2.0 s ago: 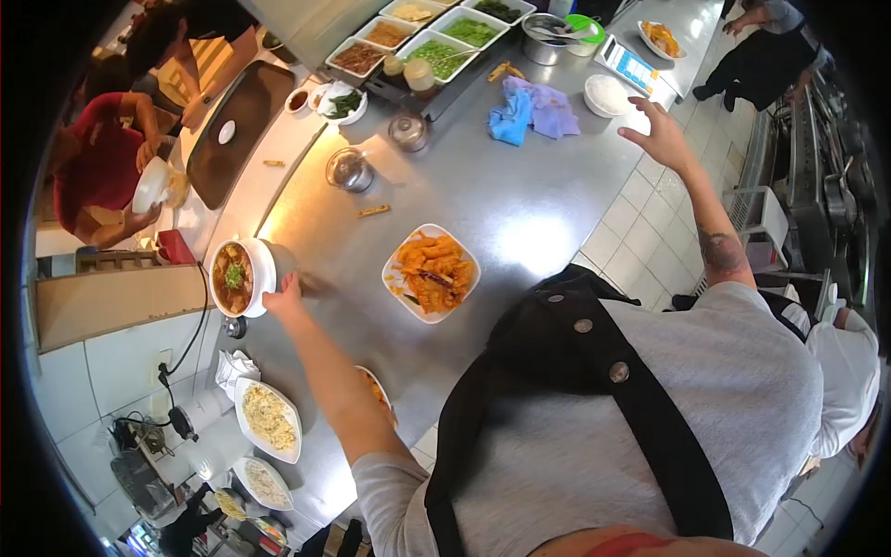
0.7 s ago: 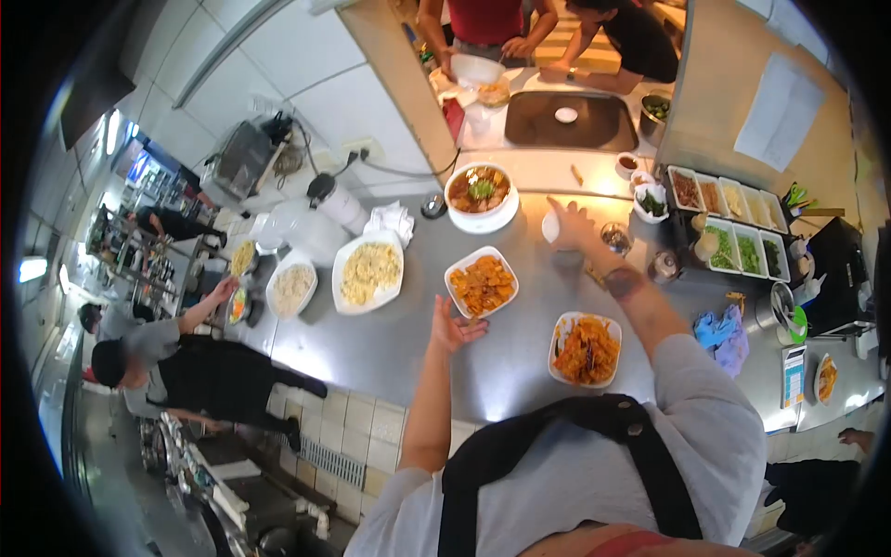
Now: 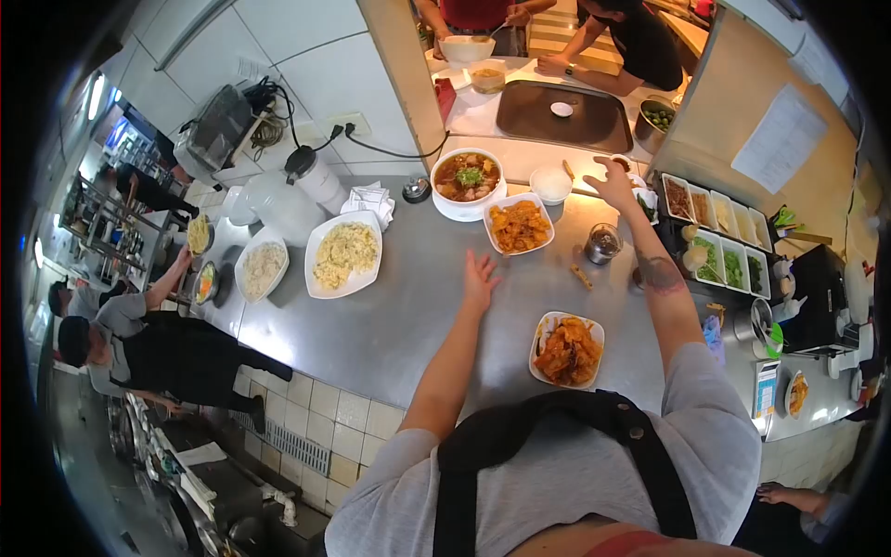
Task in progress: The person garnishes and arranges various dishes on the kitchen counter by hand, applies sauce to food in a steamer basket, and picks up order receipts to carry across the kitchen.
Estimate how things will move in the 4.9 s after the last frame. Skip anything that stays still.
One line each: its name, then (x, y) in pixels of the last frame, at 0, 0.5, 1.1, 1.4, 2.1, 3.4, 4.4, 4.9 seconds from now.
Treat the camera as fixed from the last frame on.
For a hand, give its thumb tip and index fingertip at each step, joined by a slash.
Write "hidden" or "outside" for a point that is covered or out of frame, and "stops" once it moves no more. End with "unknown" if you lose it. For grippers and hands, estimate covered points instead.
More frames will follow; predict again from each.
left hand: (468, 253)/(469, 251) (435, 339)/(419, 328) (438, 340)/(429, 335) (438, 340)/(430, 336) (438, 340)/(430, 336) (466, 389)/(451, 383) (311, 305)/(311, 308) (328, 289)/(331, 286)
right hand: (585, 178)/(597, 160) (703, 34)/(698, 27) outside outside outside (709, 351)/(714, 354) (685, 373)/(715, 378) (670, 414)/(697, 423)

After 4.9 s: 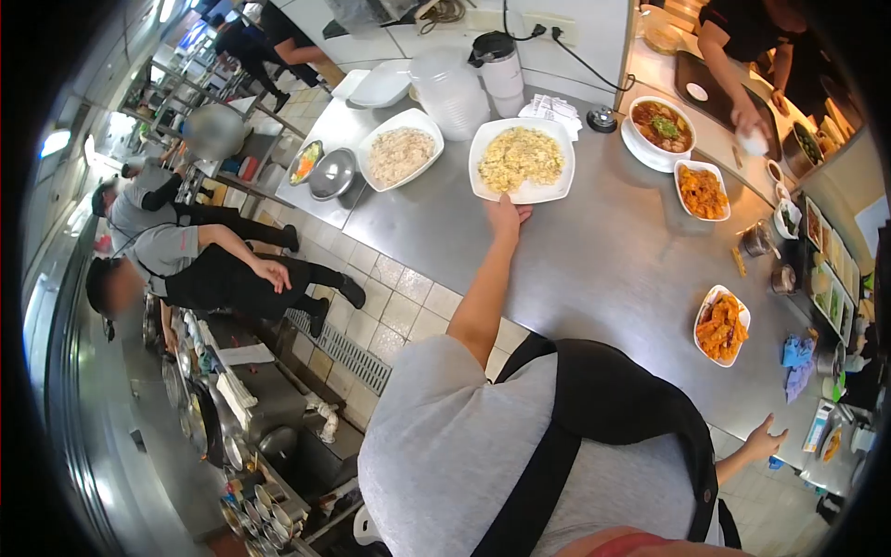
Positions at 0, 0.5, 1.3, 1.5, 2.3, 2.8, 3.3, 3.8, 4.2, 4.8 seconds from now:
square white plate of orange chicken with dried chili: (721, 326) (721, 326) (721, 326) (721, 326) (721, 326) (731, 337) (775, 369) stops
large white plate of pale fried rice: (400, 152) (400, 152) (438, 287) (556, 306) (621, 282) stops
left hand: (504, 192)/(501, 190) (428, 173)/(419, 167) (424, 336)/(429, 326) (543, 360)/(537, 333) (731, 384)/(723, 372) (723, 366)/(726, 364) (763, 394)/(765, 393) (758, 392)/(760, 389) (754, 387)/(756, 387) (754, 394)/(744, 402)
right hand: (774, 414)/(788, 430) (777, 415)/(794, 421) (767, 378)/(764, 377) (792, 395)/(790, 395) (838, 396)/(834, 395) (796, 400)/(796, 400) (790, 400)/(788, 401) (792, 377)/(797, 375) (790, 365)/(791, 363) (817, 397)/(816, 400)

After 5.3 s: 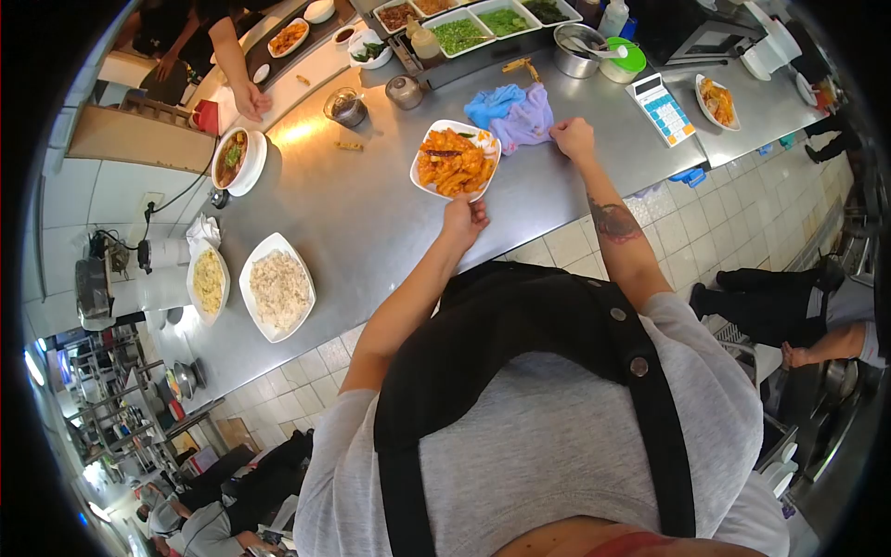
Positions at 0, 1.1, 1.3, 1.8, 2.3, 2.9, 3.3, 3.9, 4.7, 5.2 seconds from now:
square white plate of orange chicken with dried chili: (455, 162) (462, 170) (462, 171) (461, 171) (453, 161) (424, 136) (421, 135) (439, 161) stops
purple cloth: (526, 120) (546, 120) (543, 120) (541, 163) (505, 201) (523, 154) (523, 146) (521, 176) (522, 149) (525, 156)
left hand: (469, 194)/(479, 199) (449, 198)/(459, 200) (451, 199)/(459, 202) (452, 202)/(460, 201) (462, 193)/(467, 187) (415, 177)/(414, 177) (414, 179)/(421, 177) (437, 201)/(441, 196) stops
right hand: (553, 126)/(560, 126) (488, 143)/(485, 140) (500, 154)/(492, 151) (504, 185)/(503, 183) (507, 173)/(501, 172) (566, 128)/(564, 112) (526, 173)/(527, 171) (506, 155)/(479, 148) (529, 187)/(528, 175) (552, 145)/(561, 143)

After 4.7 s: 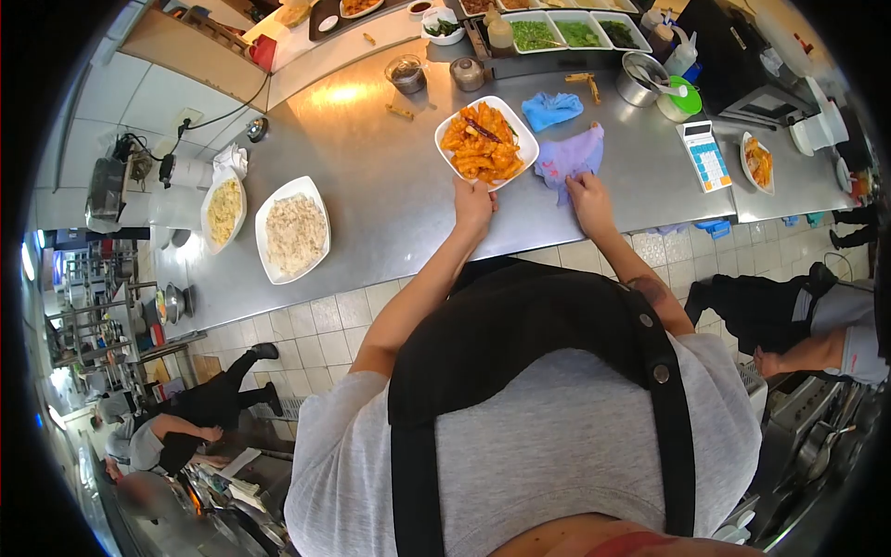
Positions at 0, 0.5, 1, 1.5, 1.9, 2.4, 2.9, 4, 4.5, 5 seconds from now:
square white plate of orange chicken with dried chili: (486, 143) (492, 147) (485, 150) (491, 130) (495, 138) (497, 135) (502, 132) (472, 146) (496, 116) (496, 116)
purple cloth: (569, 156) (572, 162) (570, 162) (609, 148) (552, 149) (573, 164) (556, 152) (586, 157) (604, 151) (604, 151)
left hand: (480, 181)/(479, 173) (484, 184)/(484, 176) (478, 187)/(480, 180) (481, 170)/(483, 163) (485, 174)/(484, 168) (488, 169)/(488, 164) (500, 162)/(506, 160) (476, 179)/(481, 175) (470, 179)/(478, 190) (433, 132)/(463, 149)
right hand: (566, 193)/(569, 182) (600, 159)/(608, 159) (599, 163)/(604, 165) (637, 90)/(629, 86) (556, 157)/(542, 154) (554, 148)/(541, 149) (556, 145)/(547, 141) (603, 159)/(603, 152) (604, 86)/(595, 76) outside

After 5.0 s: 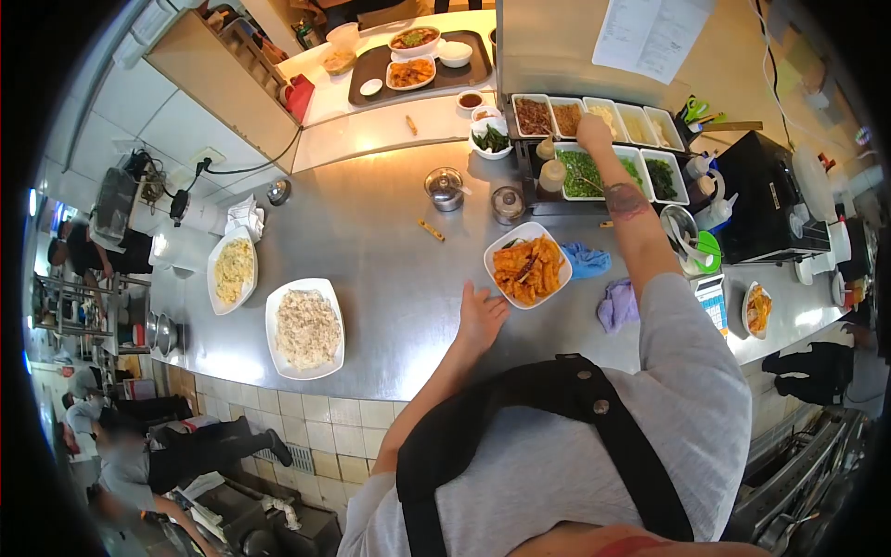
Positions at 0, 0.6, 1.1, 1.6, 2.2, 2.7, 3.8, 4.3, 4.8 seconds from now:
square white plate of orange chicken with dried chili: (528, 266) (528, 266) (528, 266) (528, 266) (528, 266) (528, 266) (528, 266) (527, 265) (536, 293)
purple cloth: (618, 304) (618, 304) (618, 304) (618, 304) (618, 304) (614, 303) (668, 338) (643, 298) (643, 298)
wooden clothespin: (432, 230) (432, 230) (434, 255) (399, 369) (399, 472) (381, 438) (472, 242) hidden hidden
metal garnish spoon: hidden (588, 135) (583, 166) (550, 262) (598, 145) hidden hidden hidden hidden
left hand: (466, 281)/(489, 293) (454, 258)/(449, 262) (431, 265)/(426, 262) (405, 382)/(400, 386) (401, 472)/(400, 479) (387, 442)/(382, 449) (474, 253)/(466, 255) (486, 245)/(483, 250) (510, 320)/(512, 325)
right hand: (581, 125)/(586, 127) (590, 134)/(596, 142) (618, 194)/(613, 201) (585, 293)/(585, 291) (608, 152)/(612, 158) (615, 300)/(629, 285) (677, 358)/(680, 335) (756, 350)/(752, 347) (750, 333)/(756, 327)

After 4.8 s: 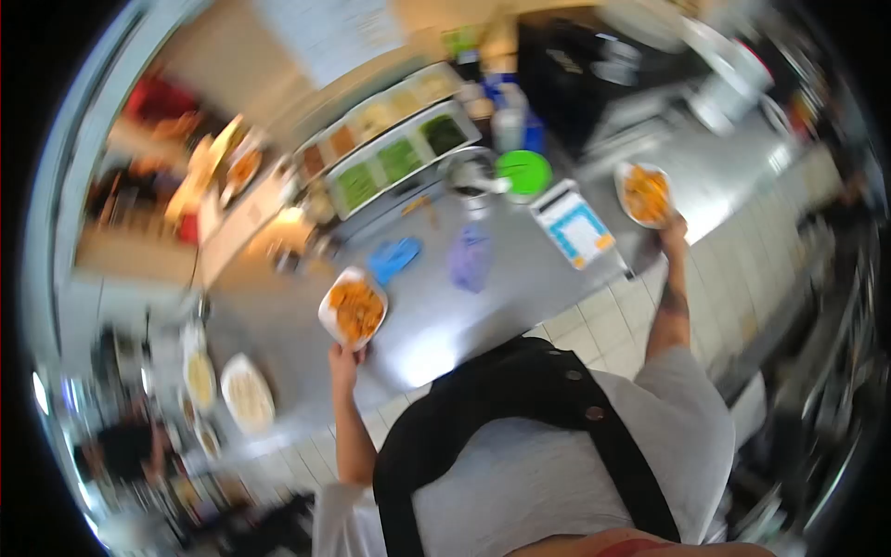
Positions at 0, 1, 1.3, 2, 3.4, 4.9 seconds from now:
square white plate of orange chicken with dried chili: (354, 308) (290, 334) stops
large white plate of pale fried rice: (248, 394) (248, 394) (248, 394) (248, 394) (344, 343) (351, 304)
white dish of chicken with orange slices: (645, 194) (360, 339) (286, 354) (234, 281) stops
small metal tongs: hidden hidden hidden hidden (452, 178) (334, 307)
left hand: (347, 338)/(354, 340) (292, 362)/(319, 359) (254, 376)/(281, 362) (257, 433)/(273, 423) (330, 395)/(336, 374) (345, 356)/(337, 340)
right hand: (661, 221)/(665, 211) (376, 321)/(377, 320) (292, 315)/(297, 315) (246, 269)/(249, 270) (468, 172)/(472, 169) (343, 297)/(347, 288)

